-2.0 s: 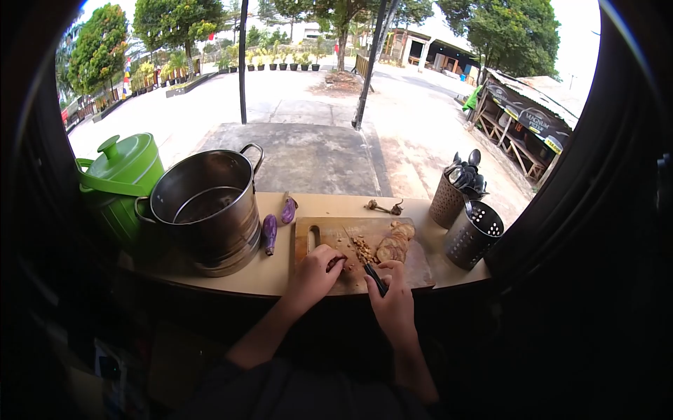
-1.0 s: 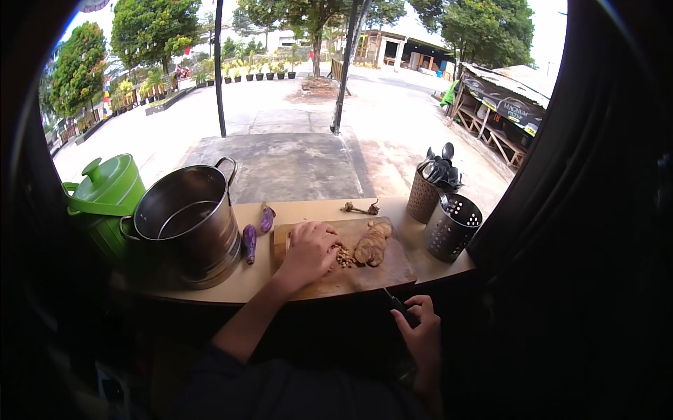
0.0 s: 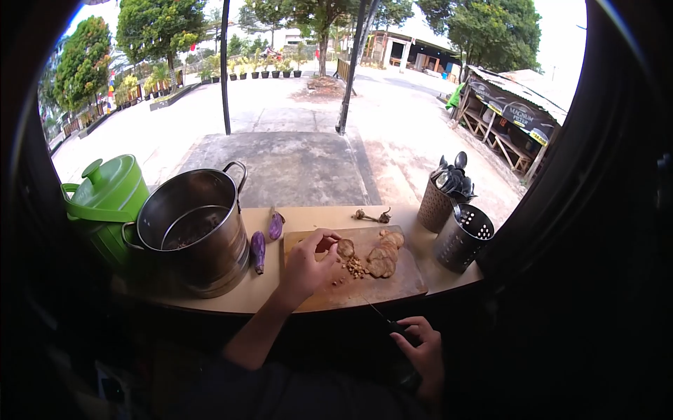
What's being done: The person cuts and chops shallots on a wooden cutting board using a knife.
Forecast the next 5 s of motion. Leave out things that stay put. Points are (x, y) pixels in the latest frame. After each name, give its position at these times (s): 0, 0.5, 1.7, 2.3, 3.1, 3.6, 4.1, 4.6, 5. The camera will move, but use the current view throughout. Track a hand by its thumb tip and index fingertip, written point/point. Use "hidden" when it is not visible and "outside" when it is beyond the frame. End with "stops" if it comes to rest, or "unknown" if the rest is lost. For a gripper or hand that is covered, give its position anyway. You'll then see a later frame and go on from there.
black-handled kitchen knife: (387, 320) (369, 284) (361, 287) (357, 294) (351, 298) (336, 303) (340, 304) (339, 304) (339, 288)
round brownish vegetable slice: (345, 249) (325, 271) hidden (330, 280) stops
left hand: (336, 248)/(337, 239) (318, 265)/(321, 259) (342, 284)/(351, 261) (333, 291)/(333, 278) (331, 289)/(328, 272) stops
right hand: (394, 333)/(405, 320) (379, 300)/(387, 290) (365, 308)/(374, 291) (361, 317)/(367, 295) (355, 321)/(360, 299) (335, 327)/(340, 303) (339, 325)/(345, 304) (338, 324)/(343, 303) (341, 310)/(343, 292)

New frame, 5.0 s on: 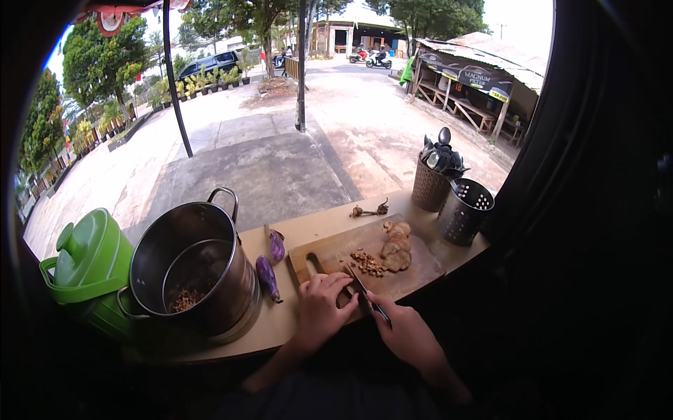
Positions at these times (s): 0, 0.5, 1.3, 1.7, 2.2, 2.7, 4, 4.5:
black-handled kitchen knife: (366, 294) (373, 306) (384, 313) (374, 299) (371, 299) (370, 300) (361, 289) (370, 307)
right hand: (375, 316)/(371, 297) (382, 326)/(379, 308) (398, 337)/(393, 318) (383, 320)/(380, 298) (381, 321)/(379, 303) (382, 319)/(377, 302) (373, 316)/(365, 294) (378, 322)/(375, 297)

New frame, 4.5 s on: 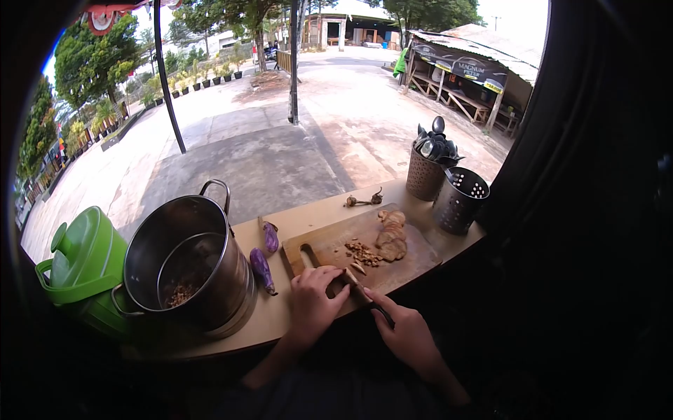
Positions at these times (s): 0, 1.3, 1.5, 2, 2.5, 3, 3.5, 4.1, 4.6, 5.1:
black-handled kitchen knife: (366, 297) (363, 294) (369, 299) (357, 284) (363, 296) (359, 290) (353, 278) (351, 281) (358, 288) (370, 293)
right hand: (375, 312)/(371, 287) (376, 318)/(372, 298) (383, 326)/(378, 305) (367, 307)/(360, 285) (374, 321)/(368, 295) (370, 312)/(363, 290) (362, 298)/(357, 278) (360, 303)/(356, 283) (370, 313)/(364, 290) (374, 313)/(377, 289)

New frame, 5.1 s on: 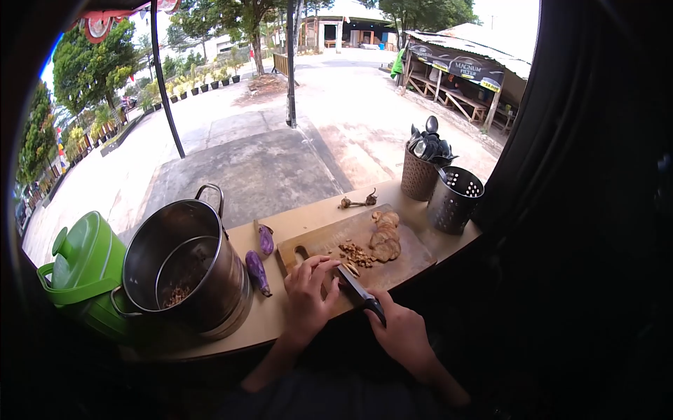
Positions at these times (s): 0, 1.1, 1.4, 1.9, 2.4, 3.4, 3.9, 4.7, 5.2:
black-handled kitchen knife: (363, 294) (358, 302) (357, 300) (342, 277) (360, 298) (357, 302) (348, 287) (339, 276) (359, 297)
left hand: (339, 283)/(333, 264) (331, 283)/(326, 279) stops
right hand: (368, 313)/(369, 290) (368, 325)/(363, 303) (362, 318)/(358, 297) (351, 295)/(347, 280) (372, 322)/(365, 303) (367, 324)/(361, 301) (360, 310)/(355, 289) (351, 294)/(344, 276) (366, 323)/(355, 300)

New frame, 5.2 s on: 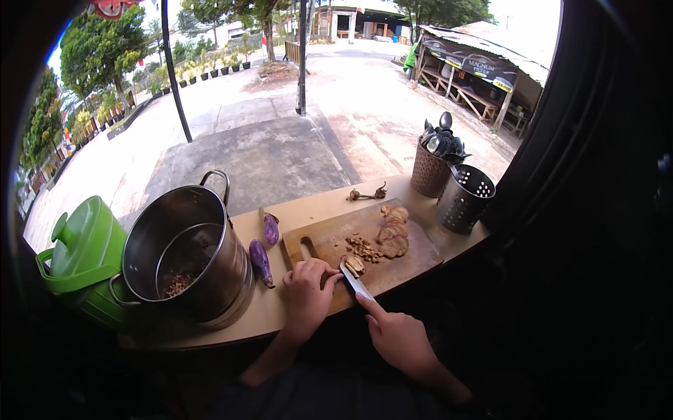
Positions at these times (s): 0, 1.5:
black-handled kitchen knife: (364, 293) (413, 288)
right hand: (370, 320)/(360, 297) (414, 303)/(415, 281)

